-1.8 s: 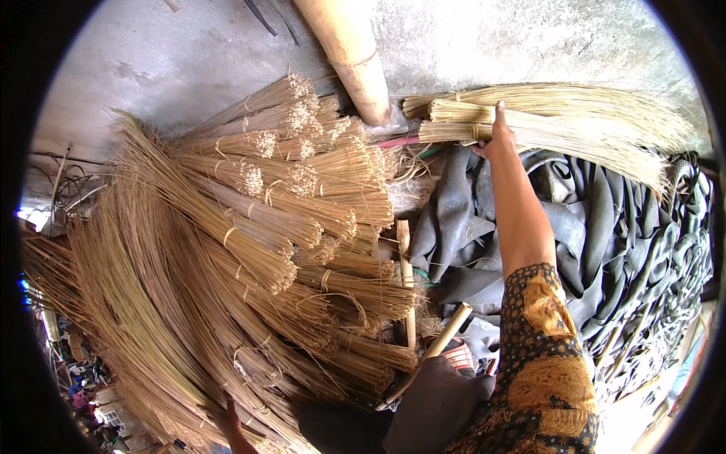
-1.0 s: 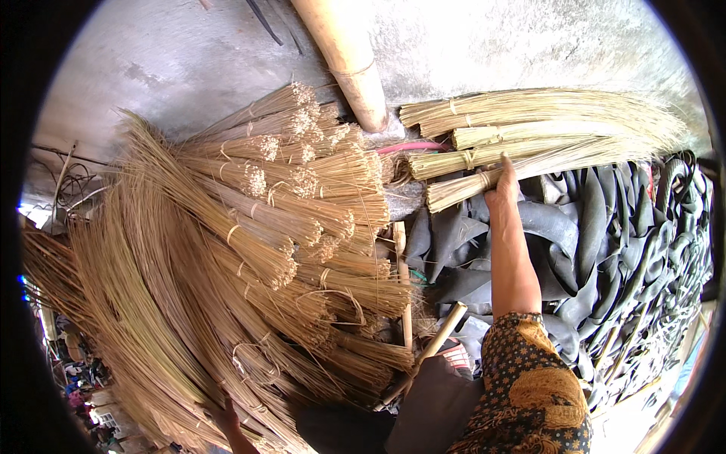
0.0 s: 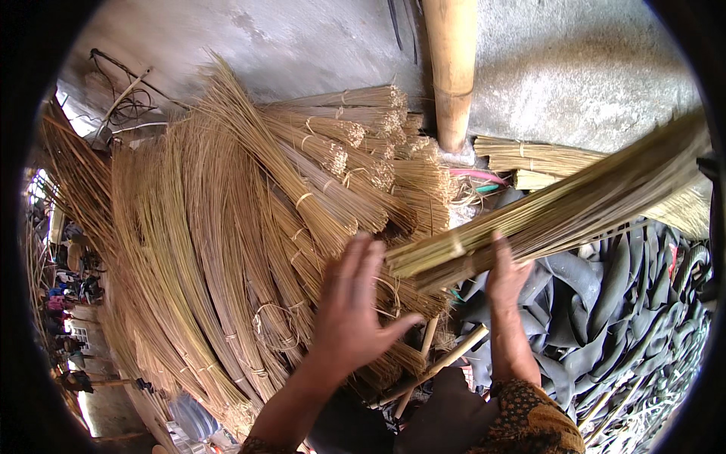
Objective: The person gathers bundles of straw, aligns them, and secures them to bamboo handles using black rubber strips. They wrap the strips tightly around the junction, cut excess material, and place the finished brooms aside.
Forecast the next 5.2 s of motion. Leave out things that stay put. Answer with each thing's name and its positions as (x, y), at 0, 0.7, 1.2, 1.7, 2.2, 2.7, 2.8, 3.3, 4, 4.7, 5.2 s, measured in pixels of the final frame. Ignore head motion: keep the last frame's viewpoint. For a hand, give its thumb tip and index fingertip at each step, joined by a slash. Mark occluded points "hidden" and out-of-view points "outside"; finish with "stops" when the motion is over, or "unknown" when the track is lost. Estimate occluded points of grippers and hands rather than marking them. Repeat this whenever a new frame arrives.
greenish straw bundles: (544, 219) (113, 290) (177, 283) (186, 260) (186, 260) (186, 260) (186, 260) (186, 260) (186, 260) hidden hidden
yellow-green straw bundles: (542, 180) (542, 180) (542, 180) (542, 180) (601, 189) (595, 212) (594, 221) (563, 189) (99, 312) (174, 255) (184, 245)
left hand: (406, 315)/(368, 247) (279, 362)/(244, 347) (234, 361)/(203, 352) unknown
right hand: (495, 234)/(503, 226) (380, 289)/(380, 257) (515, 207)/(506, 204) (558, 198)/(557, 206) (557, 174)/(573, 212) (595, 234)/(574, 220) (580, 231)/(567, 226) (400, 270)/(416, 249) (423, 260)/(431, 234) (534, 196)/(529, 200) (551, 160)/(553, 189)

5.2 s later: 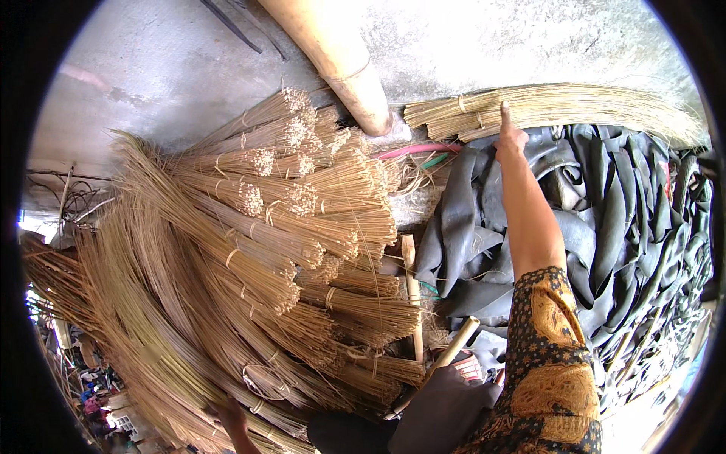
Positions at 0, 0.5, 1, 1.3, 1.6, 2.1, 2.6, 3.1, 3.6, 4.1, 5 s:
tan straw bundles: (550, 106) (546, 108) (547, 115) (544, 120) (544, 121) (535, 202) (407, 341) (246, 395) (220, 336) (208, 309) (258, 302)
left hand: (231, 397)/(202, 397) (229, 397)/(200, 397) (228, 397)/(200, 394) (228, 399)/(198, 397) (228, 398)/(198, 397) (232, 396)/(206, 395) (242, 387)/(216, 390) (234, 383)/(214, 382) (239, 392)/(219, 382) (244, 407)/(224, 402) outside
right hand: (502, 105)/(513, 134) (526, 94)/(531, 113) (546, 101)/(534, 109) (529, 106)/(541, 129) (531, 108)/(538, 126) (573, 195)/(556, 178) (436, 351)/(427, 258) (243, 419)/(206, 380) (185, 351)/(189, 316) (264, 361)/(258, 336) (429, 377)/(427, 357)

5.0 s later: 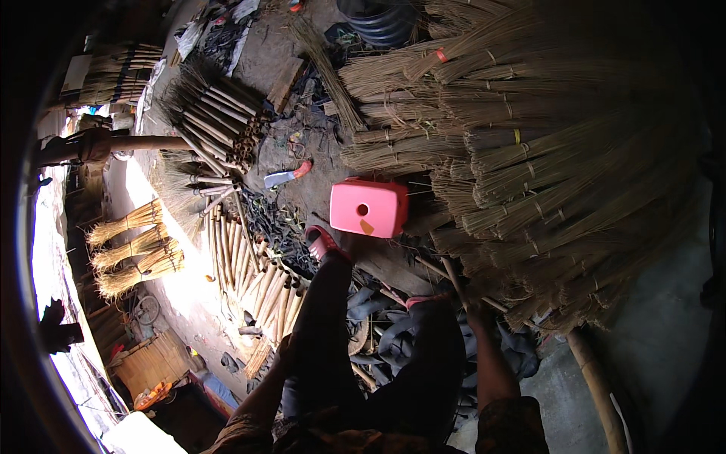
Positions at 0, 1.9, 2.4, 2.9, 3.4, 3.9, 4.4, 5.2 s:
slim brown straw bundle: hidden hidden (442, 130) (424, 129) (342, 94) (277, 87) (208, 87) (173, 133)
left hand: (297, 334)/(297, 339) (248, 197)/(253, 210) (239, 187)/(243, 192) (247, 211)/(246, 210) (225, 188)/(219, 182) (209, 187)/(207, 187) (236, 182)/(226, 181) (237, 177)/(236, 177)
right hand: (467, 304)/(473, 299) (420, 166)/(424, 156) (415, 166)/(418, 157) (393, 150)/(397, 140) (325, 103)/(333, 95) (178, 101)/(178, 93) (232, 175)/(226, 172) (245, 131)/(244, 108)

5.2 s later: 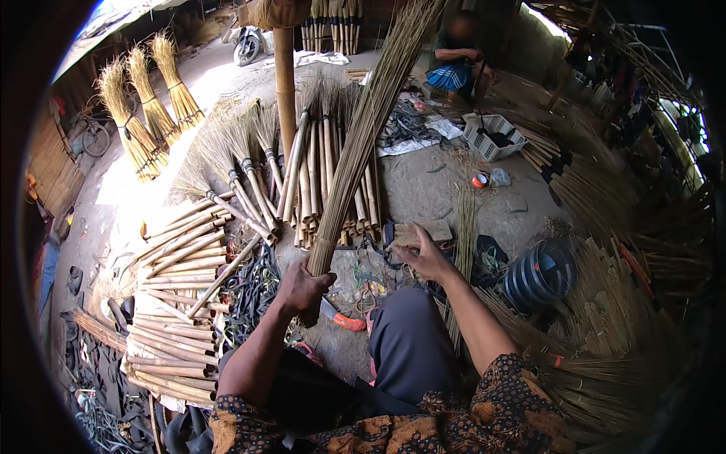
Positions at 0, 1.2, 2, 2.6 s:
slim brown straw bundle: (363, 142) (338, 167) (409, 170) (264, 169)
left hand: (332, 277)/(325, 270) (348, 263)/(335, 248) (344, 267)/(337, 252) (250, 289)/(238, 286)
right hand: (393, 251)/(408, 225) (313, 225)/(318, 211) (382, 169)/(384, 173) (435, 238)/(431, 242)

